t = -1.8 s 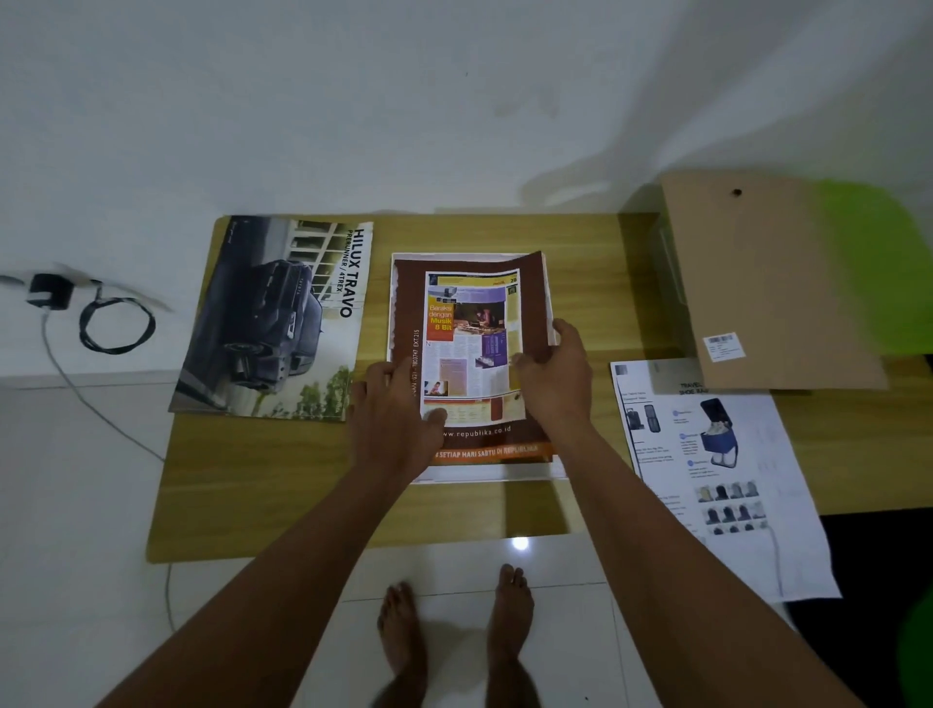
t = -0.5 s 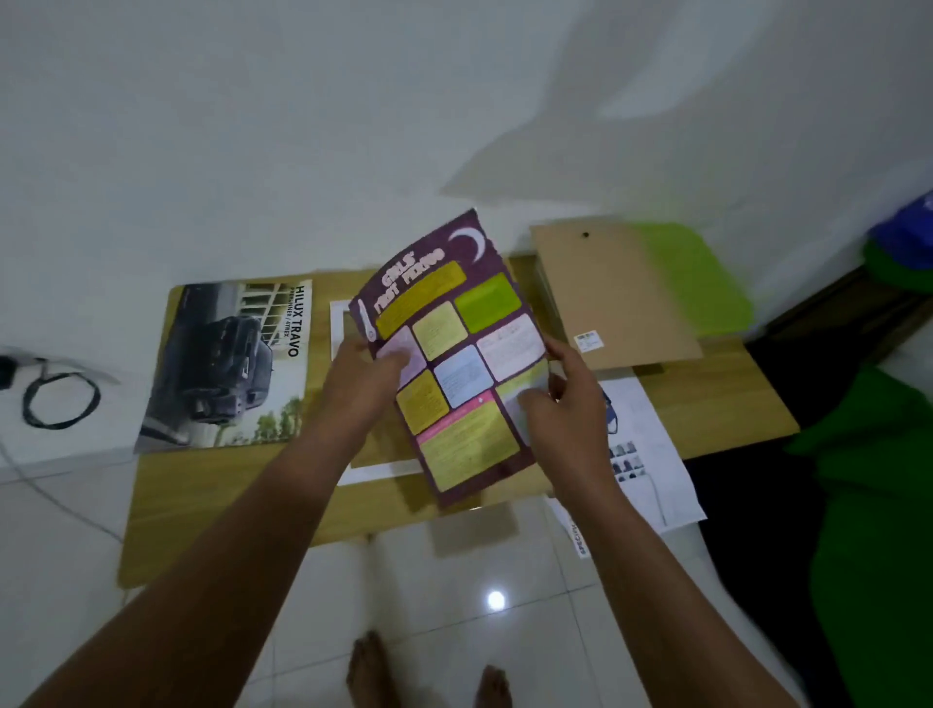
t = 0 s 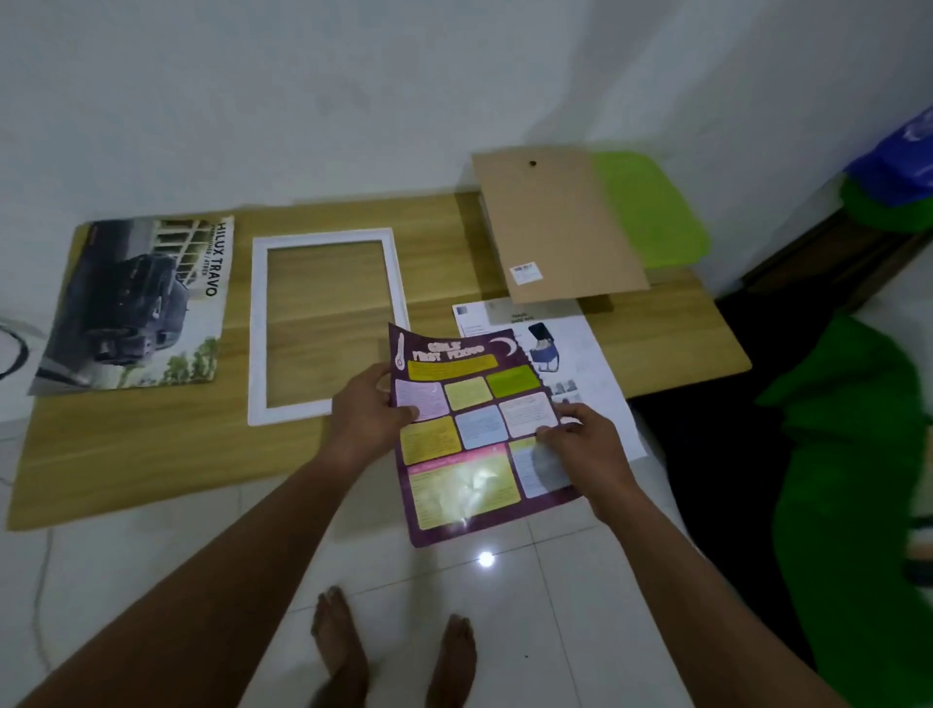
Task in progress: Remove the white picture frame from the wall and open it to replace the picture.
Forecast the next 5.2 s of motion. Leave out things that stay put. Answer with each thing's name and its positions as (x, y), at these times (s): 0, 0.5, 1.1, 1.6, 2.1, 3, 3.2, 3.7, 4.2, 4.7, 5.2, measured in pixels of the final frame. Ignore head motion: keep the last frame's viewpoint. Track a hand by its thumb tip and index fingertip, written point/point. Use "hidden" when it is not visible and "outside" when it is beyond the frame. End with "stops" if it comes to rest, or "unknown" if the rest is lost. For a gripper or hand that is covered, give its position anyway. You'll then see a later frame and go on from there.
purple poster with colored squares: (478, 426) (530, 388) (532, 388) (539, 379) stops
Hilux car brochure: (138, 302) (138, 302) (138, 302) (138, 302) (153, 303) (129, 309) (131, 297) (164, 235) (282, 285) (338, 338) (347, 329)
left hand: (420, 415)/(403, 365) (492, 380)/(471, 341) (507, 386)/(493, 347) (305, 340)/(290, 319) (95, 331)/(56, 306) (22, 315)/(15, 286) (19, 307)/(13, 268) (98, 253)/(91, 158) (181, 246)/(156, 209) (276, 331)/(248, 299) (302, 333)/(279, 298)
right hand: (541, 425)/(543, 412) (590, 390)/(602, 375) (559, 392)/(574, 361) (388, 317)/(394, 291) (171, 335)/(189, 302) (166, 304)/(202, 272) (181, 291)/(200, 261) (95, 125)/(149, 163) (340, 216)/(326, 207) (383, 304)/(384, 287) (364, 321)/(385, 284)

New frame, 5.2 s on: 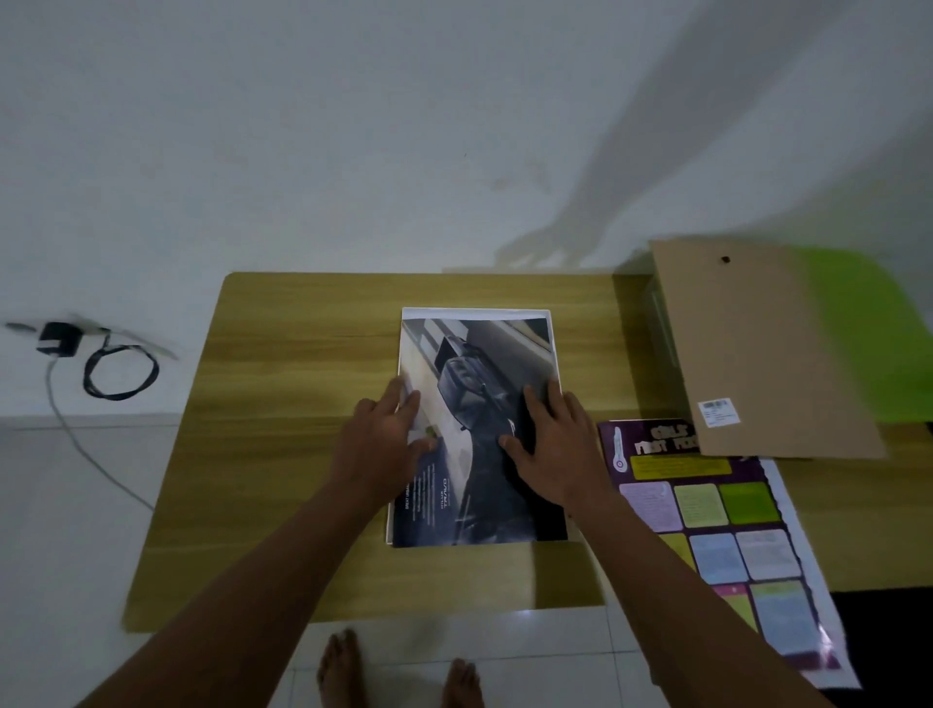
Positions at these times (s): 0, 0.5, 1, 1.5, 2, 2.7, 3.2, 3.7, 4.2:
brown backing board: (758, 347) (758, 347) (758, 347) (758, 347) (758, 347) (716, 354) (577, 365) (480, 404) (482, 412)
left hand: (436, 439)/(414, 389) (453, 441)/(420, 368) (450, 450)/(420, 375) (444, 464)/(415, 385) (567, 382)/(552, 349) (699, 381)/(687, 331) (532, 390)/(516, 324) (414, 438)/(399, 391) (414, 449)/(418, 418)
right hand: (504, 433)/(529, 386) (507, 412)/(534, 373) (505, 426)/(537, 376) (502, 433)/(538, 381) (634, 359)/(651, 325) (801, 372)/(836, 360) (646, 393)/(684, 362) (520, 435)/(558, 401) (523, 453)/(563, 402)

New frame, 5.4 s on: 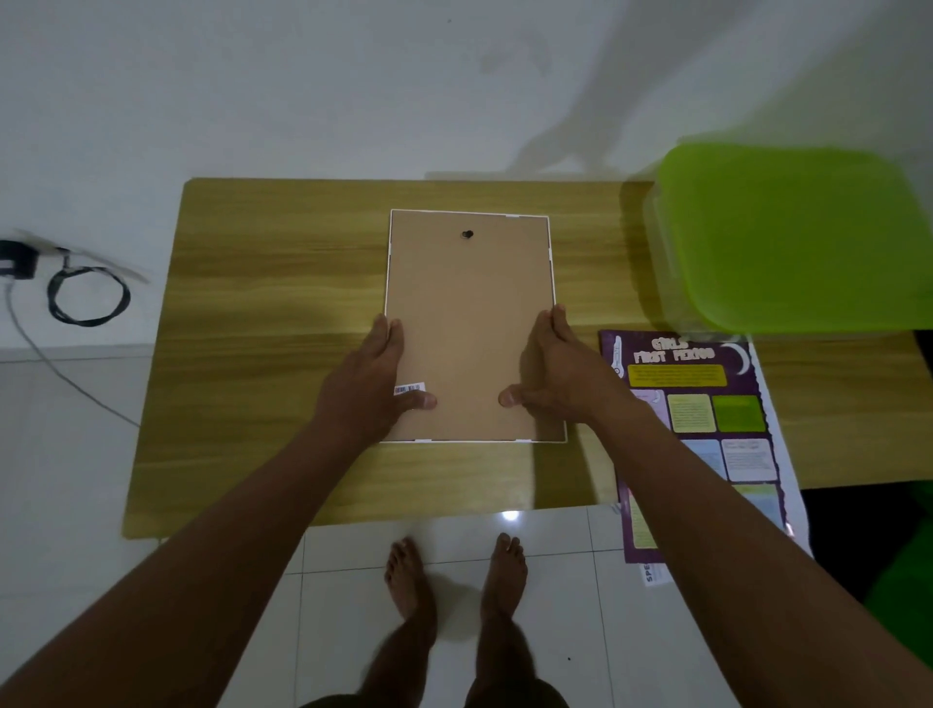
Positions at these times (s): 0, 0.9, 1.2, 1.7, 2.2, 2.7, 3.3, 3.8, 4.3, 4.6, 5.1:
white picture frame: (471, 323) (471, 319) (471, 322) (469, 322) (468, 328) (469, 331) (462, 330) (465, 324) (462, 326) (460, 324) (452, 296)
brown backing board: (471, 323) (471, 319) (471, 322) (470, 322) (468, 328) (469, 329) (463, 327) (466, 321) (462, 324) (461, 322) (453, 296)
left hand: (437, 399)/(396, 318) (435, 409)/(405, 315) (428, 457)/(402, 350) (433, 458)/(402, 351) (440, 431)/(409, 366) (420, 311)/(406, 237) (469, 342)/(434, 261) (396, 335)/(375, 318) (393, 321)/(378, 326) (393, 321)/(375, 322) (402, 357)/(384, 291)
right hand: (500, 399)/(546, 306) (500, 394)/(541, 302) (488, 433)/(519, 313) (489, 448)/(515, 321) (484, 432)/(506, 338) (501, 315)/(549, 269) (501, 306)/(524, 259) (502, 326)/(544, 287) (498, 334)/(542, 304) (495, 330)/(539, 301) (503, 296)/(532, 269)

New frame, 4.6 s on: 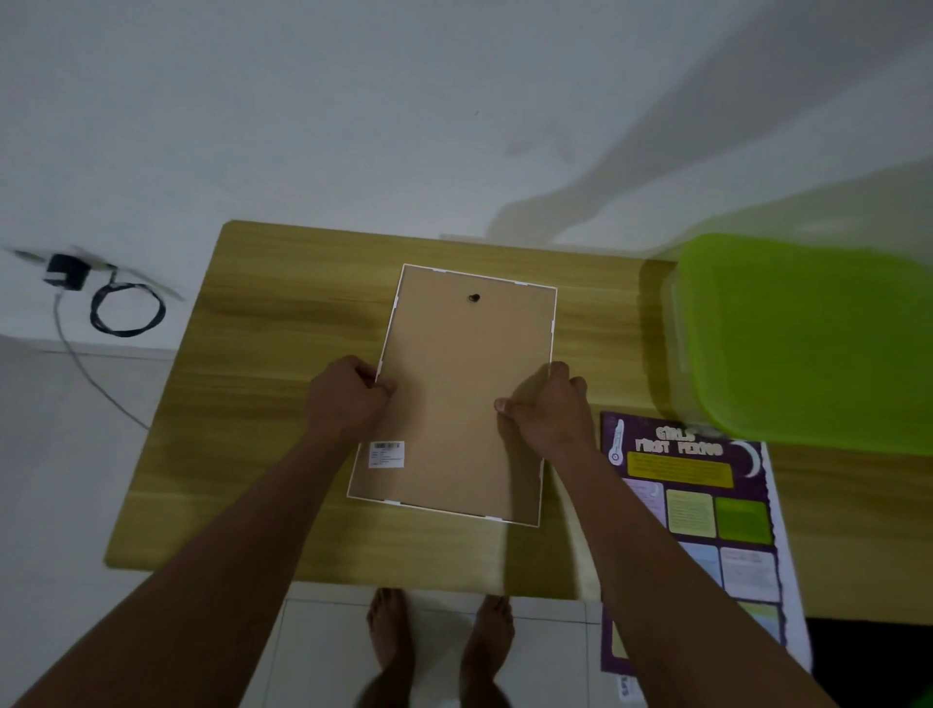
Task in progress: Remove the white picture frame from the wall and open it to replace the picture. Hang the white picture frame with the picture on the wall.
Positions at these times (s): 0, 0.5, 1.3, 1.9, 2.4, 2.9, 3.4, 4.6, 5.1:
white picture frame: (462, 388) (452, 365) (444, 410) (488, 348) (808, 156) hidden hidden hidden hidden
Hilux car brochure: hidden hidden hidden (487, 351) (817, 157) hidden hidden hidden hidden
brown backing board: (462, 388) (452, 370) (438, 438) hidden hidden hidden hidden hidden hidden
left hand: (394, 381)/(378, 379) (391, 428)/(384, 359) (356, 494)/(350, 394) (271, 329)/(209, 152) unknown
right hand: (495, 401)/(544, 374) (502, 376)/(536, 349) (455, 387)/(507, 368) (693, 429)/(731, 340) unknown

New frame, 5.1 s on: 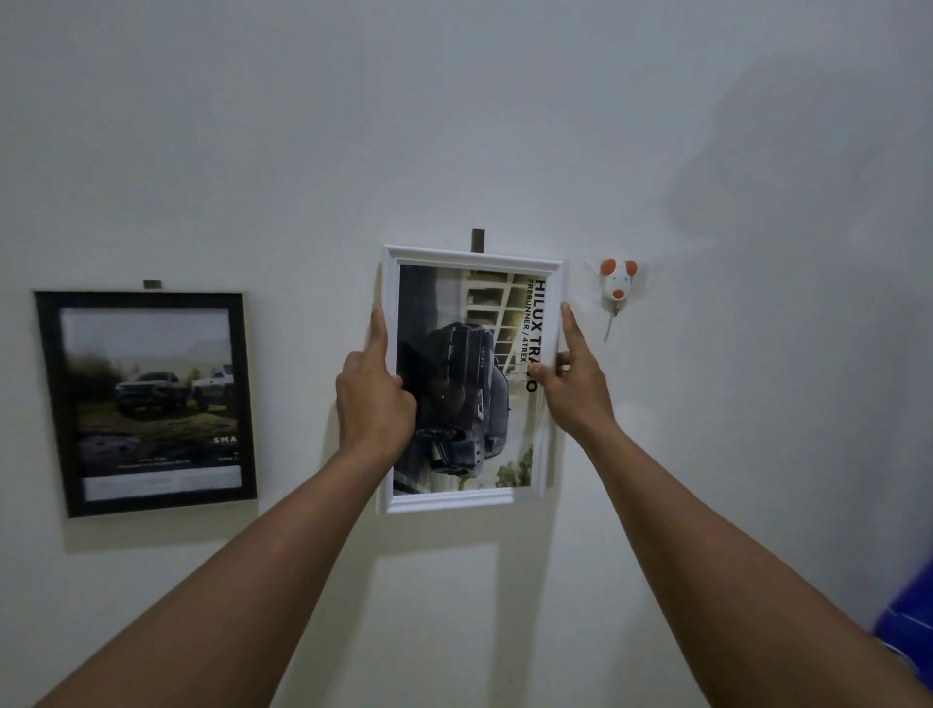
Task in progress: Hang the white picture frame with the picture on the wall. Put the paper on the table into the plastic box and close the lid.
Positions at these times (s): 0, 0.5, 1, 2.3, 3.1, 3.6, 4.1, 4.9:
white picture frame: (471, 378) (469, 379) (470, 374) (471, 375) (477, 500) stops
Hilux car brochure: (471, 378) (449, 380) (447, 374) (446, 374) (480, 427) stops
left hand: (396, 386)/(366, 303) (399, 387)/(370, 308) (400, 377)/(373, 318) (417, 368)/(365, 329) outside outside outside outside
right hand: (535, 362)/(565, 304) (545, 357)/(570, 310) (547, 365)/(565, 332) (551, 357)/(574, 328) outside outside outside outside

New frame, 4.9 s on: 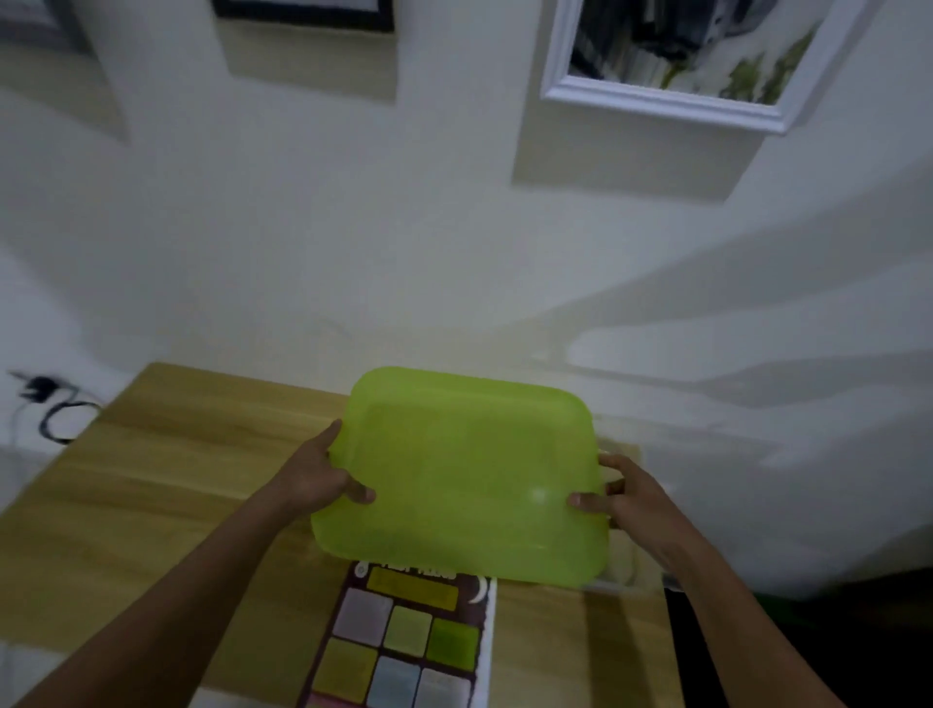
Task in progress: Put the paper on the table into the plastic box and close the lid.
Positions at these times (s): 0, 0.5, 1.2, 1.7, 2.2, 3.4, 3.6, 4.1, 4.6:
purple poster with colored squares: (399, 657) (399, 657) (399, 657) (399, 657) (388, 666) (382, 683) (380, 696) (378, 704) (494, 594)
green plastic lid: (464, 474) (246, 454) (219, 448) stops
left hand: (377, 496)/(351, 422) (142, 487)/(159, 419) (132, 469)/(132, 427) (220, 529)/(227, 507) (308, 676)/(322, 645) (310, 690)/(324, 635) (317, 679)/(321, 638) (306, 677)/(319, 600) (405, 593)/(405, 519)
right hand: (568, 508)/(587, 461) (334, 469)/(372, 428) (274, 466)/(309, 451) (307, 539)/(329, 520) (425, 695)/(459, 676) (421, 677)/(427, 631) outside/(446, 635) outside/(470, 629) (568, 610)/(564, 502)

